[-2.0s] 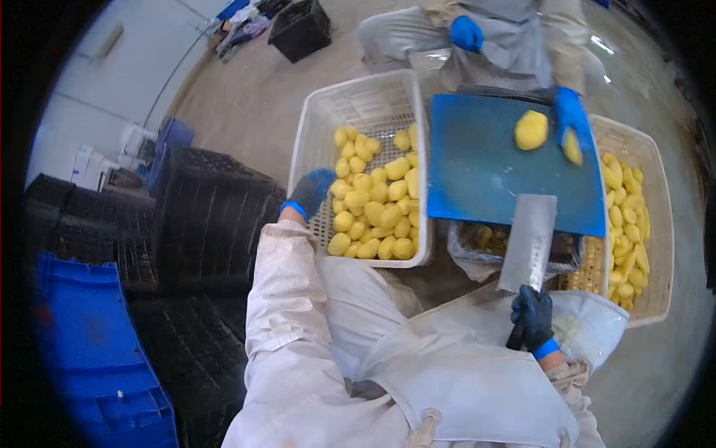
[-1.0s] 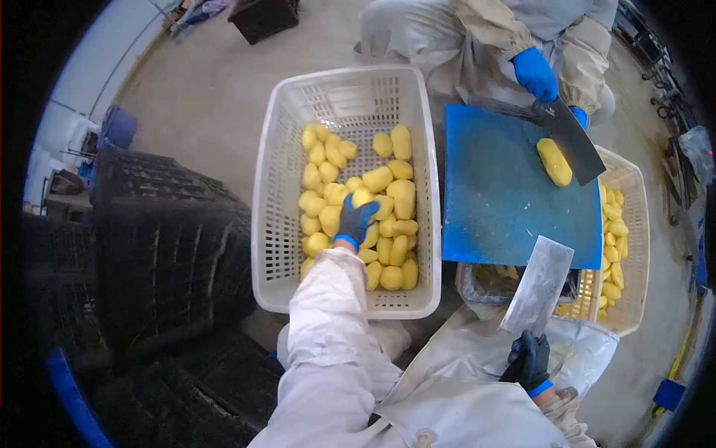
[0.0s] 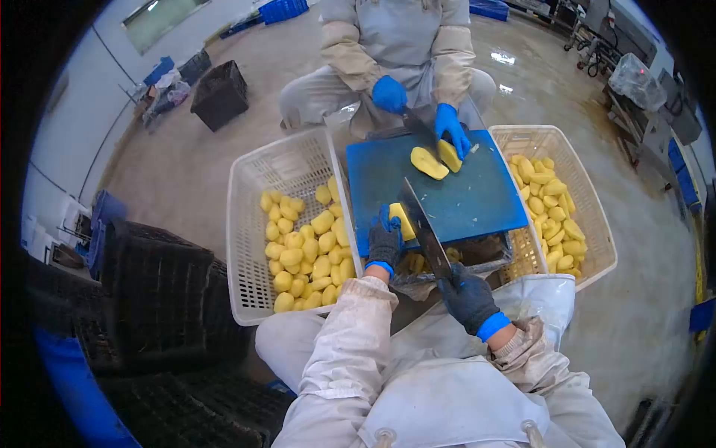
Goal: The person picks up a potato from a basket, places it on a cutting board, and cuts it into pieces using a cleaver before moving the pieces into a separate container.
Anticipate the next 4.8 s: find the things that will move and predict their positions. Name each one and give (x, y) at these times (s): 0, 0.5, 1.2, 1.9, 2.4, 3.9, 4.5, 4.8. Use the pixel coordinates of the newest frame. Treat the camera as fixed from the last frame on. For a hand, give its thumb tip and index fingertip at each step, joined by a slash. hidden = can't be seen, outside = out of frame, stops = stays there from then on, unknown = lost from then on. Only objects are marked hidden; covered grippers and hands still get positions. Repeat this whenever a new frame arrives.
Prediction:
steel cleaver with black handle: (428, 235) (412, 218) (423, 274) (460, 260) (443, 264) (439, 255) stops
peeled yellow potato: (399, 222) (396, 222) (388, 228) (380, 225) (419, 204) hidden hidden hidden
left hand: (397, 219)/(384, 207) (397, 219)/(382, 205) (388, 232)/(376, 214) (383, 223)/(377, 203) (436, 204)/(418, 188) (317, 287)/(321, 276) (336, 267)/(335, 257) (311, 231)/(324, 230)
right hand: (441, 281)/(448, 274) (427, 264)/(435, 258) (435, 321)/(444, 307) (462, 289)/(459, 290) (446, 294)/(442, 295) (444, 293)/(445, 293) stops

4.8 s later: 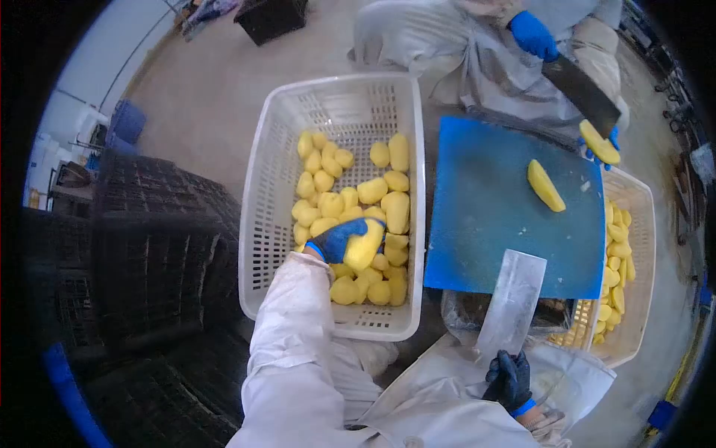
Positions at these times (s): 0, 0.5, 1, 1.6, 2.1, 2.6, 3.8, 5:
steel cleaver with black handle: (511, 311) (541, 322) (531, 308) (523, 250) (493, 291) (553, 333) (532, 322) (529, 317)
long peeled yellow potato: (364, 244) (486, 249) (493, 259) (496, 255) (465, 267) (476, 270) hidden hidden
left hand: (366, 227)/(382, 224) (485, 253)/(484, 224) (494, 248)/(482, 226) (496, 250)/(486, 224) (463, 257)/(457, 238) (479, 269)/(470, 239) (281, 257)/(282, 249) (293, 281)/(297, 278)
right hand: (501, 355)/(500, 351) (523, 378)/(526, 369) (516, 366)/(525, 354) (515, 309)/(525, 295) (486, 346)/(502, 323) (529, 370)/(530, 365) (503, 358)/(497, 370) (504, 357)/(492, 369)

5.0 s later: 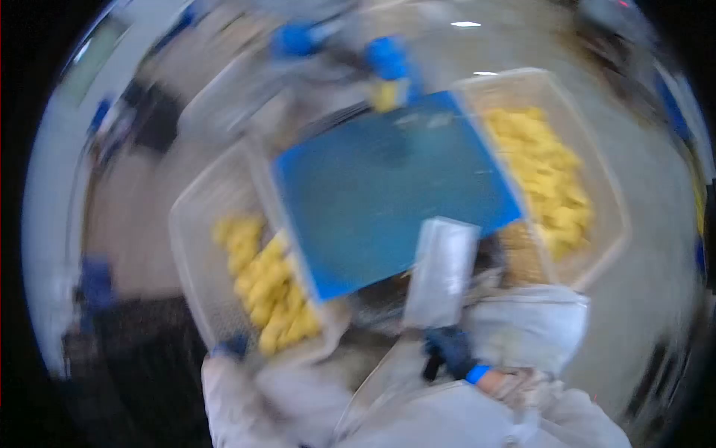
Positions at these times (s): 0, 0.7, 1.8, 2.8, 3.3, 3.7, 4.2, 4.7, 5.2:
steel cleaver with black handle: (440, 280) (417, 274) (424, 272) (424, 278) (382, 280) (352, 280) (343, 244) (449, 273) (435, 277)
peeled yellow potato: hidden hidden hidden (316, 286) (341, 260) (340, 261) (332, 266) (325, 263) hidden
left hand: (255, 344)/(259, 340) (280, 338)/(275, 330) (317, 301)/(315, 291) (299, 274)/(313, 254) (329, 252)/(319, 236) (325, 252)/(315, 240) (317, 262)/(309, 248) (367, 260)/(327, 243) (457, 169)/(450, 151)
right hand: (430, 331)/(428, 347) (414, 319)/(414, 321) (419, 320)/(418, 320) (426, 324)/(429, 320) (407, 334)/(414, 323) (385, 333)/(397, 320) (366, 284)/(376, 264) (443, 318)/(446, 313) (425, 324)/(424, 332)

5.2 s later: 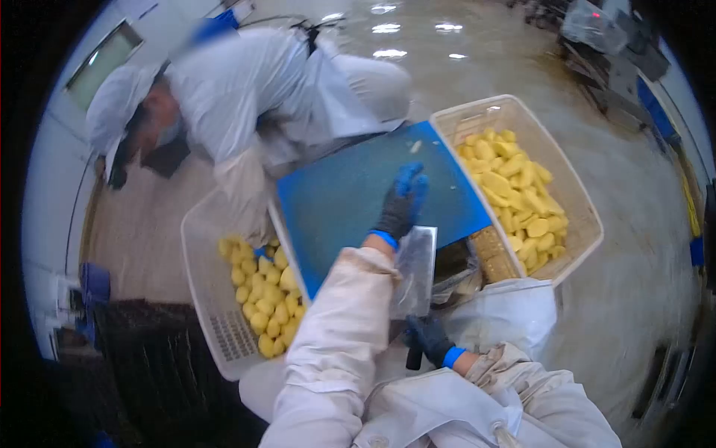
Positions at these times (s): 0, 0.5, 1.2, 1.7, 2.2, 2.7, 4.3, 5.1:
steel cleaver with black handle: (415, 278) (398, 279) (393, 274) (385, 278) (341, 268) (326, 254) (408, 302) (405, 294)
long peeled yellow potato: hidden hidden (282, 294) (327, 254) (328, 256) (327, 257) hidden hidden
left hand: (424, 179)/(421, 167) (248, 324)/(247, 316) (287, 293)/(287, 285) (313, 243)/(311, 242) (311, 245)/(314, 247) (311, 245)/(312, 245) (262, 298)/(257, 287) (318, 283)/(312, 286)
right hand: (408, 319)/(407, 328) (396, 318)/(396, 323) (390, 315)/(391, 313) (398, 324)/(400, 319) (370, 314)/(381, 302) (347, 295)/(359, 281) (418, 343)/(422, 336) (413, 340)/(413, 338)

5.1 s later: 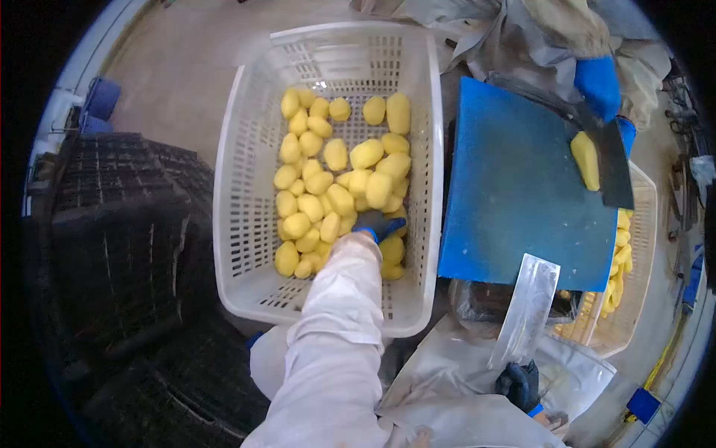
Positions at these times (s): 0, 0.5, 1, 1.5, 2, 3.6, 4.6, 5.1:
steel cleaver with black handle: (525, 316) (523, 316) (543, 335) (562, 327) (552, 308) (542, 336) (518, 302) (516, 298)
oval peeled yellow potato: (392, 250) (399, 224) (523, 281) (520, 276) (520, 281) hidden hidden hidden
left hand: (406, 221)/(387, 214) (405, 225)/(393, 216) (525, 276)/(500, 235) (517, 258)/(496, 229) (521, 265)/(498, 237) (355, 196)/(353, 173) (374, 181)/(363, 157) (318, 249)/(320, 239)
right hand: (507, 368)/(508, 366) (509, 366)/(509, 360) (525, 383)/(528, 372) (535, 378)/(543, 364) (533, 365)/(543, 351) (521, 374)/(523, 370) (500, 345)/(501, 343) (500, 344)/(499, 342)

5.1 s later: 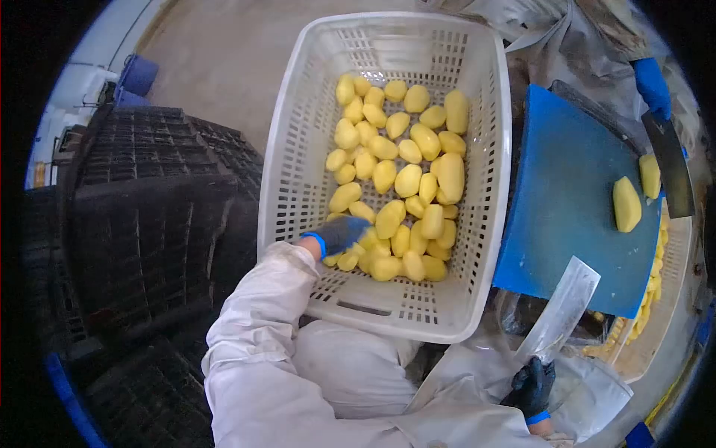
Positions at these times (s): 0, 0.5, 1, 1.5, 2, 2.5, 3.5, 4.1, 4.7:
steel cleaver with black handle: (557, 315) (556, 315) (555, 315) (578, 336) (577, 325) (561, 248) (544, 373) (517, 358) (558, 344)
plump peeled yellow potato: (389, 218) (389, 218) (394, 237) (538, 265) (533, 253) (534, 252) hidden hidden hidden
large oblong peeled potato: (451, 177) (451, 177) (451, 177) (451, 177) (451, 177) (451, 177) (451, 177) (451, 177) (470, 175)
left hand: (368, 243)/(370, 233) (369, 241)/(369, 212) (395, 228)/(400, 224) (567, 262)/(566, 229) (538, 261)/(535, 231) (538, 262)/(534, 236) (657, 339)/(664, 318) (440, 198)/(429, 170) (467, 175)/(463, 135)
right hand: (535, 358)/(535, 357) (534, 357)/(534, 355) (533, 359)/(534, 354) (550, 384)/(554, 377) (550, 383)/(561, 373) (548, 313)/(559, 301) (531, 416)/(530, 409) (525, 410)/(530, 402) (543, 406)/(545, 395)

